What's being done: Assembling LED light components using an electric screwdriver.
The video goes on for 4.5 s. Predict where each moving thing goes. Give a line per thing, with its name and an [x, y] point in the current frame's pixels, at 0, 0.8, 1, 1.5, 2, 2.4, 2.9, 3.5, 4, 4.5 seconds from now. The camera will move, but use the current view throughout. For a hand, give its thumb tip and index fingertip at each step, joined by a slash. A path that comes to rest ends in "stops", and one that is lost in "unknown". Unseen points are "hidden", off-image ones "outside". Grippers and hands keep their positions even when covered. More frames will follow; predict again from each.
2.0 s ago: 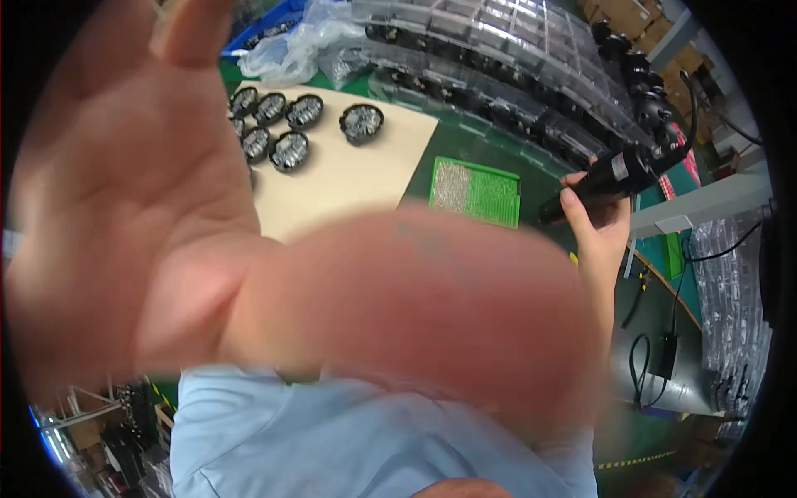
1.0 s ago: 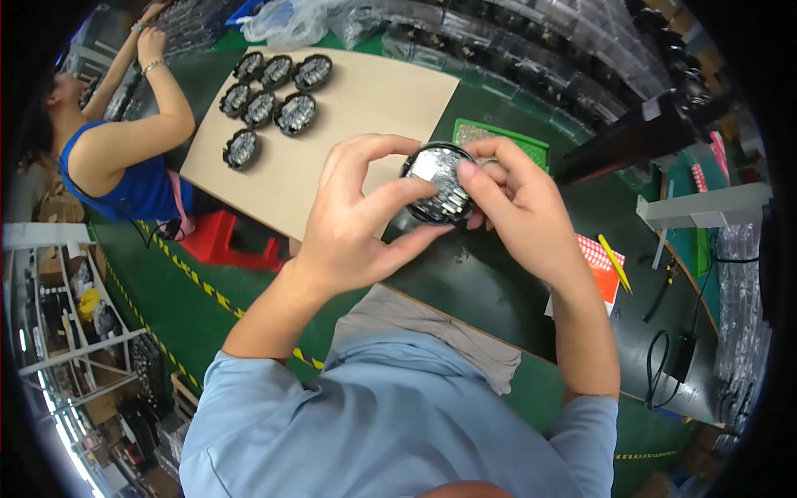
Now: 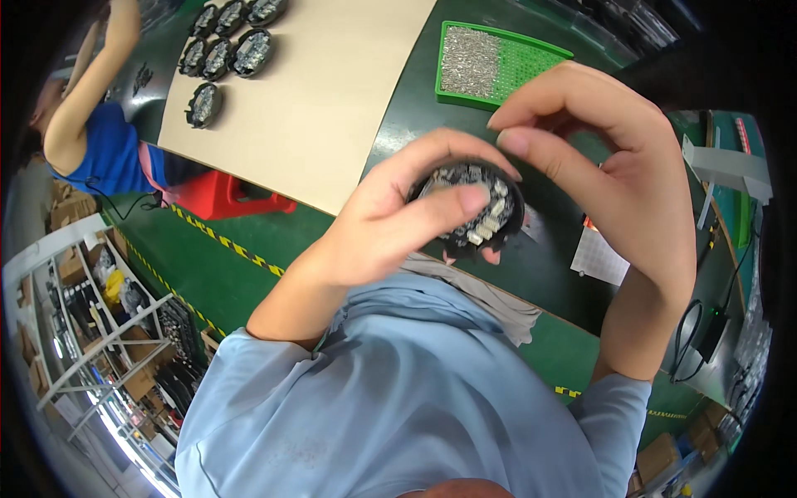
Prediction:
black electric screwdriver: [685, 77] [685, 77] [685, 77] [685, 77] [685, 77] [685, 77] [682, 55] [653, 32] [636, 28] [638, 34]
round black housing with circuit board: [467, 207] [471, 230] [460, 193] [461, 173] [460, 180] [459, 202] [463, 183] [494, 164] stops
left hand: [477, 187]/[506, 168] [484, 221]/[514, 201] [463, 162]/[498, 151] [463, 144]/[491, 138] [463, 157]/[492, 135] [451, 194]/[487, 140] [462, 160]/[472, 131] [501, 139]/[513, 122] stops
right hand: [522, 138]/[516, 122] [520, 212]/[507, 191] [518, 175]/[495, 103] [480, 177]/[462, 116] [485, 185]/[474, 108] unknown

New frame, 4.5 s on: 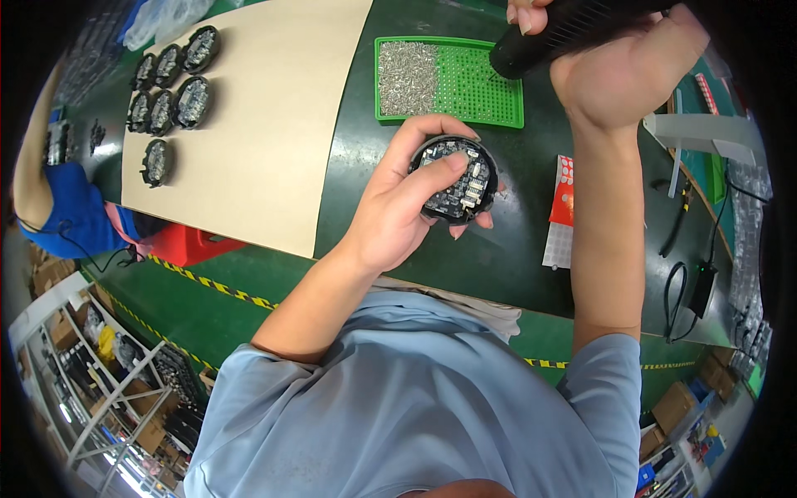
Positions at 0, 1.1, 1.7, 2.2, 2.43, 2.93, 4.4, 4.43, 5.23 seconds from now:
black electric screwdriver: [588, 20] [637, 32] [630, 104] [586, 69] [618, 87] [678, 43] [707, 80] [715, 86] [712, 155]
left hand: [456, 156]/[468, 131] [451, 151]/[473, 130] [467, 153]/[483, 132] [468, 149]/[483, 133] [471, 155]/[484, 139] [471, 157]/[473, 136] [440, 143]/[451, 126] [438, 141]/[451, 124] [446, 161]/[461, 152]

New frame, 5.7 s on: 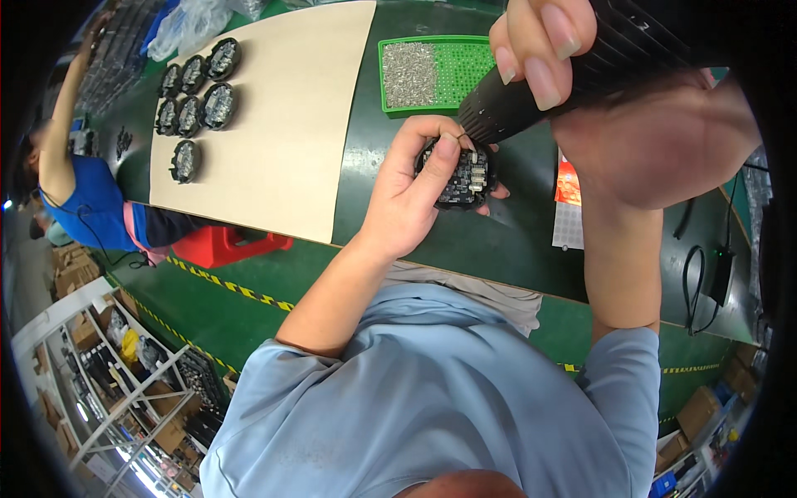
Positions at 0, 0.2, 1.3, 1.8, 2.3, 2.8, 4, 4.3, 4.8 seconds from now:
black electric screwdriver: [604, 52] [599, 50] [570, 34] [542, 41] [541, 41] [555, 41] outside outside outside
round black housing with circuit board: [455, 172] [455, 173] [451, 156] [449, 155] [447, 154] [443, 154] [450, 180] [453, 169] [446, 157]
left hand: [445, 139]/[463, 136] [446, 143]/[465, 138] [453, 136]/[467, 115] [451, 133]/[463, 119] [446, 136]/[460, 120] [445, 134]/[460, 128] [457, 165]/[456, 136] [456, 147]/[460, 126] [447, 133]/[455, 111]

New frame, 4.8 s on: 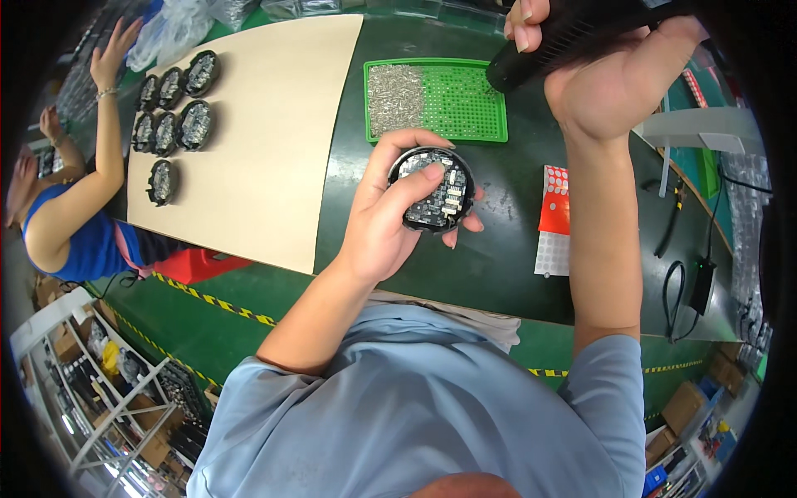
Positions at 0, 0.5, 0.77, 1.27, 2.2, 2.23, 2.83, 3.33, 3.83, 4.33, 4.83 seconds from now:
black electric screwdriver: [579, 27] [577, 6] [582, 17] [678, 104] [684, 105] [680, 102] [687, 146] [575, 140] [565, 173] [611, 188] [647, 90]
round black housing with circuit board: [431, 188] [428, 181] [440, 178] [444, 177] [456, 195] [456, 198] [432, 178] [434, 182] [438, 179] [438, 181] [450, 239]
left hand: [433, 165]/[442, 139] [434, 158]/[454, 143] [442, 157]/[459, 143] [444, 152]/[458, 140] [467, 180]/[478, 173] [467, 182]/[477, 174] [412, 139]/[442, 136] [418, 140]/[447, 136] [415, 129]/[447, 131] [437, 156]/[449, 132] [453, 230]/[479, 178]

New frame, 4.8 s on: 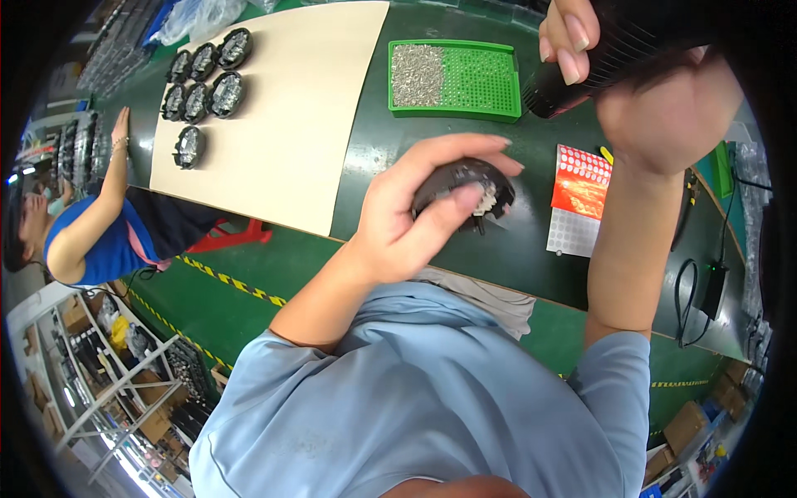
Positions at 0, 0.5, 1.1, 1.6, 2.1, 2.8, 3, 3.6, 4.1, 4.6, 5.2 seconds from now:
black electric screwdriver: [629, 44] [615, 17] outside outside outside [626, 12] [642, 13] [646, 28] [659, 55] [634, 64] [634, 64]
round black housing with circuit board: [463, 197] [442, 205] outside hidden hidden hidden hidden hidden hidden hidden hidden
round black housing with circuit board: [189, 147] [189, 147] [189, 147] [189, 147] [189, 147] [189, 147] [189, 147] [189, 147] [189, 147] [229, 138] [446, 166]
left hand: [465, 189]/[491, 141] [449, 197]/[442, 139] outside unknown

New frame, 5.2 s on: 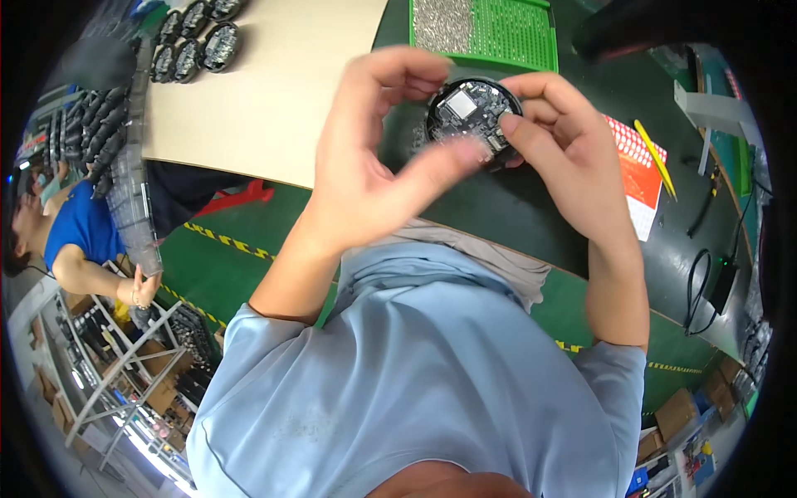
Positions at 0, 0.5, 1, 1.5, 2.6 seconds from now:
round black housing with circuit board: [474, 122] [488, 144] [484, 127] [485, 123] [491, 126]
left hand: [467, 150]/[435, 54] [485, 125]/[514, 119] [489, 104]/[509, 96] [484, 97]/[506, 88] [493, 113]/[513, 80]
right hand: [501, 121]/[499, 98] [519, 139]/[519, 109] [507, 122]/[495, 76] [515, 113]/[501, 69] [510, 131]/[523, 72]

